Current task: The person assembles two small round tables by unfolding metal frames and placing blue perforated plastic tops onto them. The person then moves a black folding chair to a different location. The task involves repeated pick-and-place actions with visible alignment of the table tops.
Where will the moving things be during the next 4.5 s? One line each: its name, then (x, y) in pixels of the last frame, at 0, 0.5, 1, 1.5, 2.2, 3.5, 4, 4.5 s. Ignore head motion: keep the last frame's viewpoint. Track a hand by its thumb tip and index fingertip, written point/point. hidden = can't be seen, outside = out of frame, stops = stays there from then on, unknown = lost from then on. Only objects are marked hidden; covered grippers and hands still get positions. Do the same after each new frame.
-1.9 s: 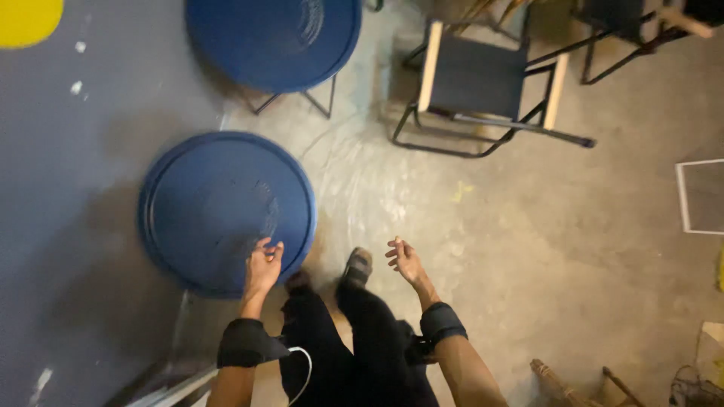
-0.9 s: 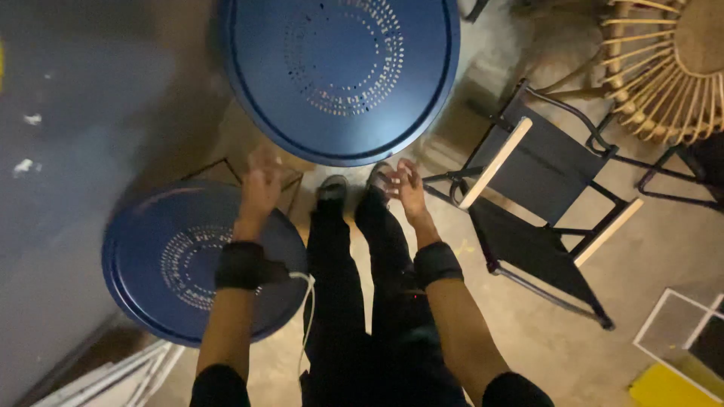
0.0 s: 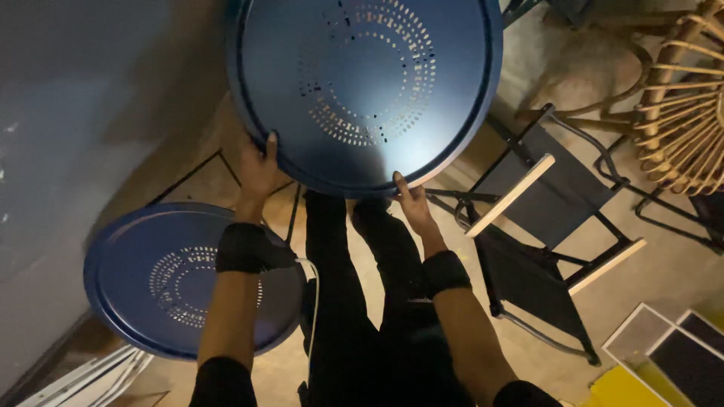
round blue perforated table: (365, 70) (359, 80) (332, 67) stops
black folding chair with wooden armrests: (539, 220) (539, 220) (539, 220) (539, 220) (539, 220) (508, 213) (469, 220) (458, 186)
left hand: (273, 132)/(256, 117) (268, 144)/(264, 166) (289, 217)/(273, 188) (337, 266)/(336, 236) (395, 302)/(406, 280) (426, 245)/(404, 249) (392, 265)/(369, 269) (380, 256)/(367, 259)
right hand: (397, 174)/(393, 173) (381, 181)/(380, 177) (407, 207)/(403, 201) (467, 240)/(464, 226) (485, 334)/(479, 322) (538, 303)/(526, 314) (519, 303)/(514, 316) (533, 272)/(524, 284)

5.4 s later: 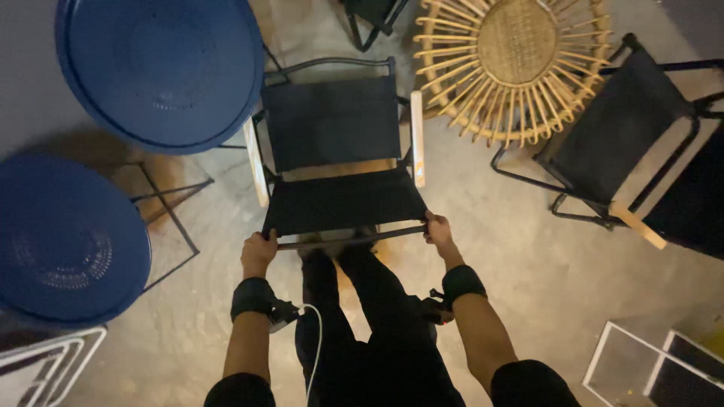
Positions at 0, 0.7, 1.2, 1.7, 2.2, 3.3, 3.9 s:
black folding chair with wooden armrests: (336, 153) (326, 137) stops
black folding chair with white logo: (639, 153) (639, 153) (639, 153) (639, 153) (639, 153) (666, 148) (676, 144)
left hand: (276, 229)/(265, 240) (309, 259)/(311, 235) (386, 269)/(395, 250) (517, 286)/(528, 274) (647, 274)/(655, 264) (679, 224)/(668, 216) (673, 238)/(653, 242)
right hand: (428, 210)/(422, 223) (430, 288)/(429, 281) (498, 320)/(494, 311) (568, 361)/(564, 351) (670, 356)/(663, 345) outside outside

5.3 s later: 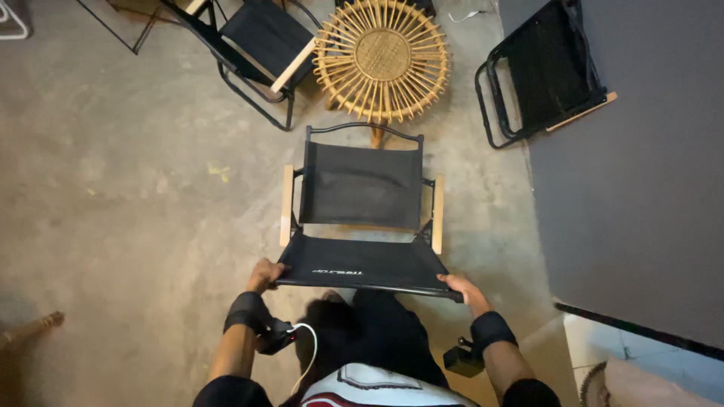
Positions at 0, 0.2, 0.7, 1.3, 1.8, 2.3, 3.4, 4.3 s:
black folding chair with white logo: (362, 213) (343, 208) (307, 190) (308, 179) (308, 182) (312, 176) stops
left hand: (288, 264)/(279, 277) (253, 271)/(263, 258) (208, 215)/(209, 220) (213, 203)/(202, 213) (216, 197)/(206, 203) (265, 223)/(270, 209) (458, 219)/(460, 211) (494, 169)/(491, 161)
right hand: (435, 271)/(437, 282) (412, 271)/(413, 281) (359, 268)/(362, 277) (351, 256)/(352, 267) (361, 258)/(365, 270) (389, 294)/(391, 295) (515, 304)/(511, 303) (564, 191)/(560, 191)

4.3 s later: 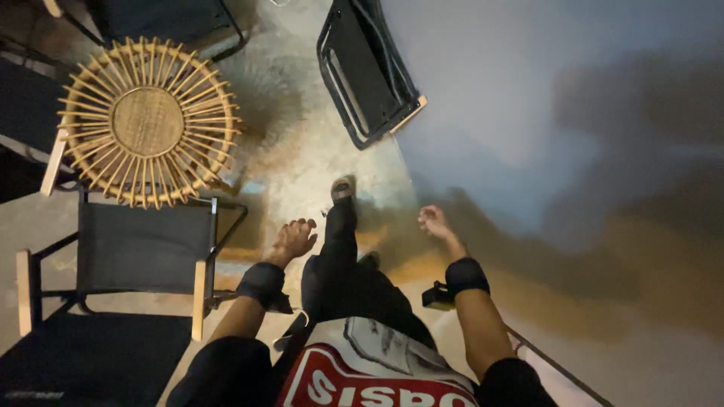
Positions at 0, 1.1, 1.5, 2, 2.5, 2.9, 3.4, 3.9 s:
black folding chair with wooden armrests: (368, 68) (373, 88) (358, 92) (349, 100) (359, 121) (353, 155) (342, 186) (347, 196)
left hand: (316, 236)/(313, 226) (382, 125)/(377, 115) (383, 127)/(372, 124) (368, 141)/(355, 137) (374, 171)/(361, 165) (357, 209)/(348, 203) (337, 233)/(329, 221) (346, 233)/(338, 225)
right hand: (422, 212)/(419, 211) (414, 128)/(427, 113) (392, 131)/(401, 129) (372, 120)/(378, 124) (376, 160)/(381, 160) (362, 197)/(368, 198) (345, 222)/(349, 223) (351, 225)/(356, 222)

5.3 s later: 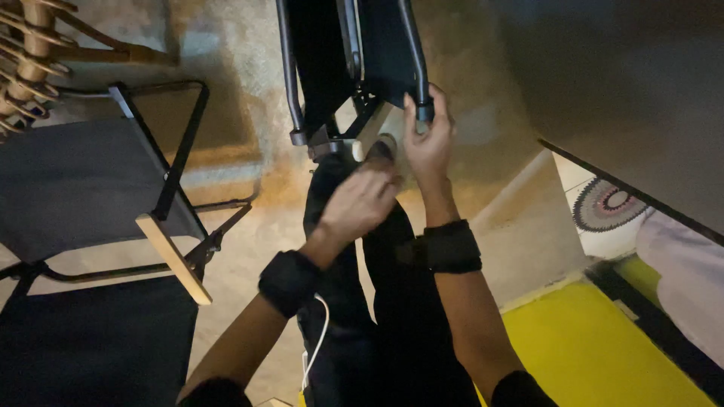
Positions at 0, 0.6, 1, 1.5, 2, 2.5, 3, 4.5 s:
black folding chair with wooden armrests: (351, 59) (344, 58) (346, 55) (346, 60) (358, 65) (383, 65) (382, 63) (375, 41)
left hand: (390, 199)/(394, 183) (382, 135)/(368, 113) (355, 140)/(355, 120) (354, 138)/(355, 117) (363, 141)/(368, 112) (397, 145)/(408, 118) (385, 144)/(390, 117) (378, 122)/(385, 94)
right hand: (410, 95)/(422, 86) (399, 106)/(412, 104) (428, 112)/(437, 107) (460, 111)/(463, 114) (440, 103)/(435, 109) (469, 103)/(465, 122) (461, 111)/(462, 107) (494, 70)/(499, 72)

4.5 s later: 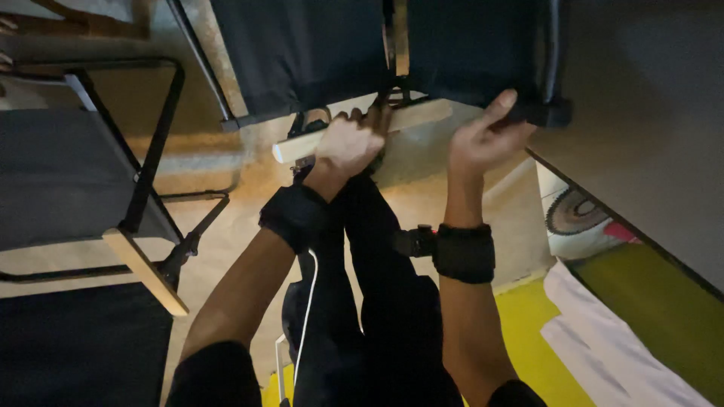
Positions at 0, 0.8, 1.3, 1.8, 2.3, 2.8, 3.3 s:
black folding chair with wooden armrests: (385, 59) (380, 58) (363, 67) (358, 75) (366, 77) (384, 64) (381, 8)
left hand: (375, 135)/(384, 105) (384, 151)/(377, 118) (362, 149)/(362, 122) (339, 154)/(330, 119) (315, 158)/(322, 130) (338, 141)/(344, 112) (324, 165)/(324, 130)
right hand: (505, 100)/(508, 100) (514, 125)/(519, 117) (500, 122)/(510, 118) (382, 127)/(392, 122) (390, 116)/(383, 115) (414, 101)/(403, 101) (409, 187)/(406, 186)

